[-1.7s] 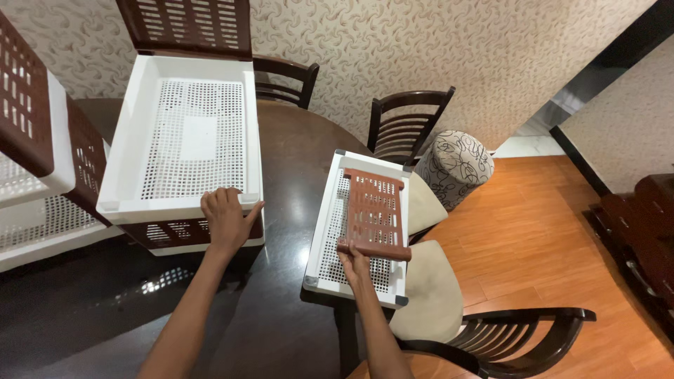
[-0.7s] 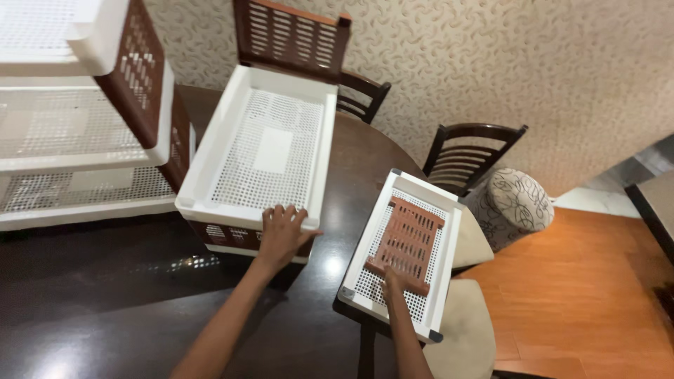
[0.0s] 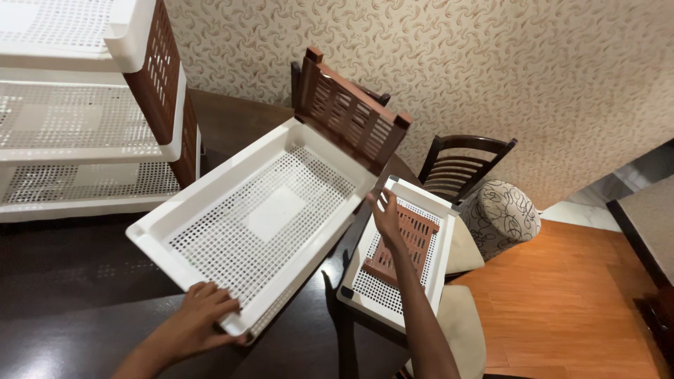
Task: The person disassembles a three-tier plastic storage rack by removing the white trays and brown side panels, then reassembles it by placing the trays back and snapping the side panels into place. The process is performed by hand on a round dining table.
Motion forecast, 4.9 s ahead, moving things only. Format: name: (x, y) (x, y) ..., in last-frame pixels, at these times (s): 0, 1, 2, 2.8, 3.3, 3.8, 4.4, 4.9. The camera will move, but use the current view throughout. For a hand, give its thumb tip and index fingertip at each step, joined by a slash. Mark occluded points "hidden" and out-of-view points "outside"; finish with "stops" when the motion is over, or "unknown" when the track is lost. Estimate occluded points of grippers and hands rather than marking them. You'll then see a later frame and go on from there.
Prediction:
white perforated plastic tray: (265, 219) (228, 254) (226, 252) (227, 256) (235, 262) (246, 250) stops
brown slotted side panel: (349, 112) (334, 146) (333, 145) (329, 146) (336, 149) (346, 152) (355, 142) (358, 145)
left hand: (241, 342)/(240, 311) (353, 252)/(339, 231) (351, 231)/(339, 199) (354, 234)/(342, 200) (289, 144)/(279, 139) (280, 135)/(283, 134) (282, 140)/(284, 139) (295, 158)/(284, 138)
right hand: (369, 195)/(383, 189) (356, 206)/(359, 202) (358, 198)/(360, 194) (361, 197)/(361, 193) (360, 201)/(364, 198) (388, 189)/(374, 170) (292, 138)/(291, 124) (294, 137)/(299, 130)

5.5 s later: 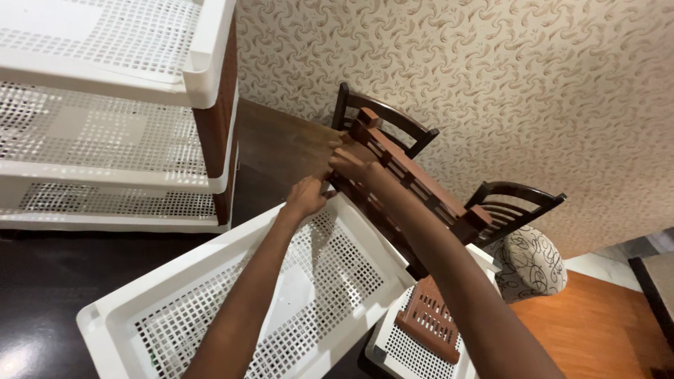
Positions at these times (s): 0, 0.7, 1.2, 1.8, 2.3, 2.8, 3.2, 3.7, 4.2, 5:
white perforated plastic tray: (272, 293) (275, 294) (269, 293) (237, 296) (276, 307) (286, 301) (282, 307) (273, 333) (286, 347) (297, 313)
brown slotted side panel: (409, 193) (409, 189) (414, 220) (464, 256) (485, 316) (437, 301) (433, 301) (442, 302) (449, 296) (449, 296)
left hand: (334, 192)/(329, 176) (335, 196)/(331, 180) (336, 195)/(337, 180) (370, 239)/(372, 215) (395, 312)/(391, 266) (396, 311)/(387, 277) (396, 317)/(391, 291) outside/(245, 360) outside outside
right hand: (344, 167)/(346, 165) (337, 165)/(339, 167) (365, 170)/(367, 167) (583, 274)/(585, 275) (519, 364)/(527, 363) (430, 343)/(426, 318) (417, 341)/(420, 314) (394, 331)/(407, 318) outside (317, 336)/(310, 331)

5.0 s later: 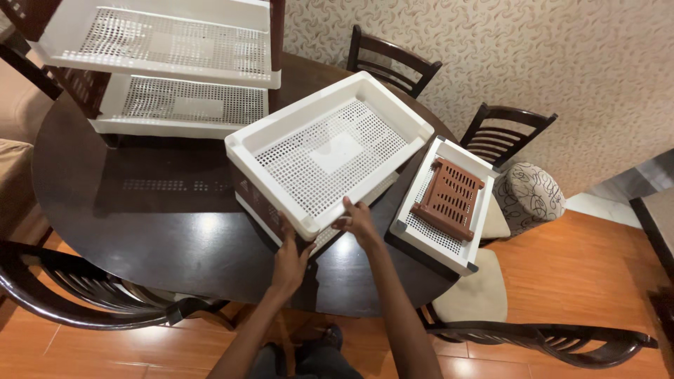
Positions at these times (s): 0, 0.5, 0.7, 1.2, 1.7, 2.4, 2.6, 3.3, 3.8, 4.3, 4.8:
white perforated plastic tray: (333, 153) (346, 136) (352, 131) (367, 126) (371, 117) (362, 114) (357, 111) stops
white rack base tray with brown side panels: (276, 221) (301, 200) (312, 200) (353, 203) (355, 196) (347, 191) (342, 189) stops
left hand: (312, 243)/(277, 211) (337, 232)/(308, 195) (328, 212)/(308, 186) (324, 192)/(299, 161) (325, 186)/(316, 174) (318, 189)/(320, 177) (321, 188)/(319, 176) (323, 191)/(325, 181) (328, 191)/(328, 173) (331, 188)/(329, 182) (329, 191)/(331, 186)
right hand: (346, 196)/(340, 201) (367, 173)/(361, 183) (376, 167)/(371, 176) (407, 153)/(404, 164) (371, 154)/(381, 147) (311, 169)/(335, 170) (311, 168)/(334, 168) (316, 165)/(332, 168) (319, 169)/(337, 174) (320, 168)/(339, 168) (317, 167)/(334, 168)

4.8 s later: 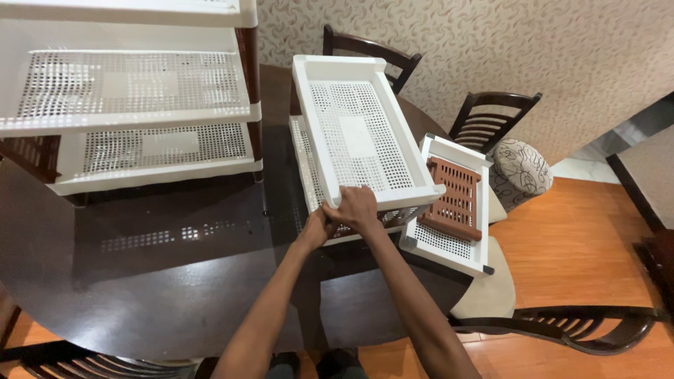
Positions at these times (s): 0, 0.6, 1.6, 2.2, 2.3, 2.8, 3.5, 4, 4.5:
white perforated plastic tray: (358, 135) (356, 137) (346, 138) (331, 136) (332, 139) (334, 134) (335, 137) stops
white rack base tray with brown side panels: (356, 225) (355, 230) (343, 227) (312, 224) (313, 226) (315, 225) (305, 223) (305, 225) (300, 223)
left hand: (337, 222)/(338, 216) (338, 221)/(335, 210) (308, 214)/(305, 200) (266, 200)/(255, 184) (263, 199)/(253, 183) (269, 194)/(235, 177) (347, 226)/(347, 226) (345, 226)/(350, 220) (342, 236)/(343, 228)
right hand: (323, 204)/(340, 200) (322, 205)/(339, 199) (387, 198)/(429, 171) (356, 221)/(384, 196) (355, 221)/(382, 193) (355, 216)/(364, 202) (360, 218)/(363, 205) (358, 218)/(364, 201) (353, 224)/(358, 204)

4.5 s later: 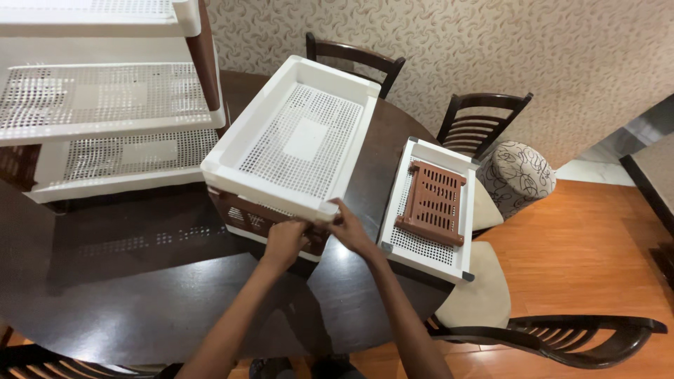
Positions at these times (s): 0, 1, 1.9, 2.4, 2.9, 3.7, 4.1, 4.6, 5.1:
white perforated plastic tray: (302, 139) (289, 168) (250, 213) (255, 213) (250, 219) (258, 229) (261, 233) (262, 231) (255, 230)
white rack base tray with brown side panels: (265, 224) (310, 231) (296, 281) (315, 290) (299, 311) (323, 328) (321, 337) (317, 332) (308, 331)
left hand: (308, 236)/(310, 228) (230, 243)/(239, 249) (110, 293)/(114, 296) (363, 277)/(351, 264) (373, 257)/(368, 254) (372, 263)/(367, 266) (374, 263)/(371, 273) (374, 261)/(373, 266) (362, 260)/(371, 253)
right hand: (316, 223)/(324, 204) (382, 189)/(395, 174) (365, 237)/(367, 214) (368, 260)/(369, 235) (373, 263)/(371, 238) (377, 268)/(376, 263) (381, 266)/(377, 265) stops

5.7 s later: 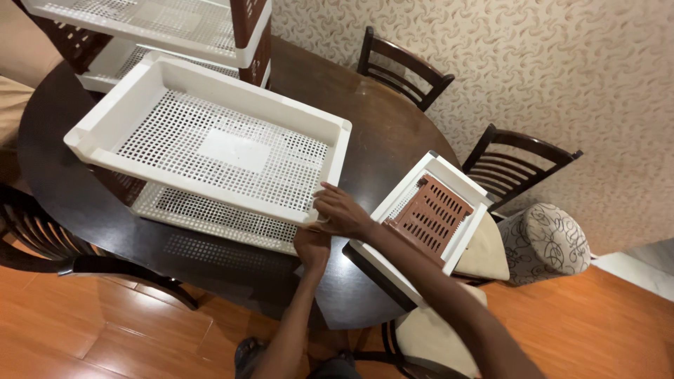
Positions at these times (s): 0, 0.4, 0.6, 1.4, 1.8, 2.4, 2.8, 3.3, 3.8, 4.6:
white perforated plastic tray: (227, 147) (230, 147) (232, 152) (243, 146) (228, 111) (245, 135) (247, 143) (245, 146) (267, 154) (354, 144)
white rack base tray with brown side panels: (216, 218) (220, 217) (227, 219) (233, 209) (246, 192) (245, 211) (241, 215) (227, 212) stops
left hand: (329, 224)/(320, 220) (329, 217)/(319, 207) (325, 220)/(321, 212) (326, 223)/(322, 217) (325, 224)/(323, 239) (333, 234)/(329, 241) (333, 238)/(330, 243) (319, 246)/(312, 231) (266, 195)/(254, 183) (326, 194)/(321, 179)
right hand: (309, 228)/(317, 214) (309, 213)/(313, 209) (313, 209)/(315, 210) (318, 207)/(320, 210) (333, 146)/(333, 157) (323, 181)/(329, 190) (325, 201)/(329, 208) (322, 212)/(324, 217) (346, 236)/(341, 236) (443, 247)/(454, 237)

